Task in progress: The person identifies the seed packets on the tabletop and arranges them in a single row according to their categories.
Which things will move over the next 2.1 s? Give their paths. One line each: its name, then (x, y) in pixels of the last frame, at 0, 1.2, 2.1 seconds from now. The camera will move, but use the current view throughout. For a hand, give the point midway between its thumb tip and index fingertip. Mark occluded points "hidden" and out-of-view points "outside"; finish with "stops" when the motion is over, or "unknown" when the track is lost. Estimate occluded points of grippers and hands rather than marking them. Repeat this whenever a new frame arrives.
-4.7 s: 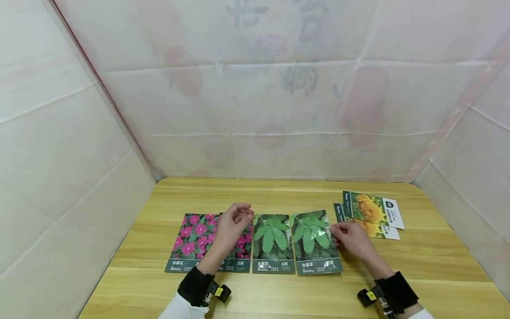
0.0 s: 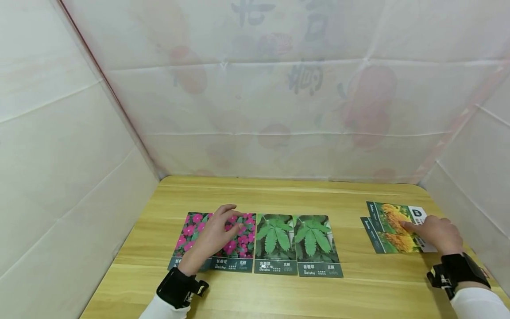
yellow sunflower seed packet: (399, 219) (393, 216) (333, 224)
left hand: (238, 223) (238, 223) (257, 222)
right hand: (414, 233) (425, 214) (353, 208)

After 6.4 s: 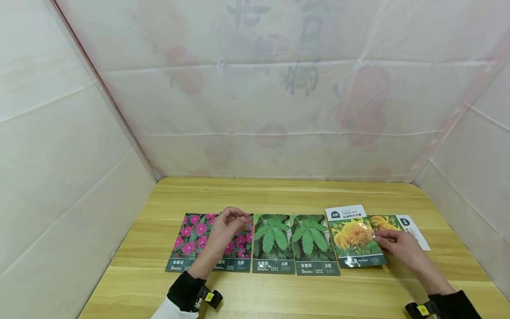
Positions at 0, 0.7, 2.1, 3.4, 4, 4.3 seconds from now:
yellow sunflower seed packet: (393, 231) (393, 231) (394, 233) (405, 220) (387, 207) (368, 209)
left hand: (240, 218) (239, 217) (231, 218) (229, 218) (231, 219) (239, 220)
right hand: (375, 238) (377, 247) (400, 237) (435, 200) (419, 185) (391, 183)

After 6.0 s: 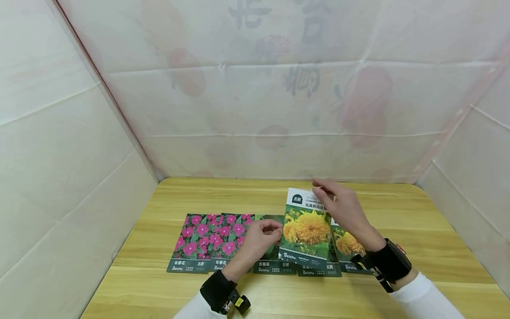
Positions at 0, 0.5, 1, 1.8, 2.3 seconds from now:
yellow sunflower seed packet: (306, 227) (297, 212) (298, 213) (301, 213) (340, 210)
left hand: (280, 233) (273, 224) (273, 224) (275, 224) (258, 219)
right hand: (316, 190) (326, 204) (319, 209) (321, 210) (359, 205)

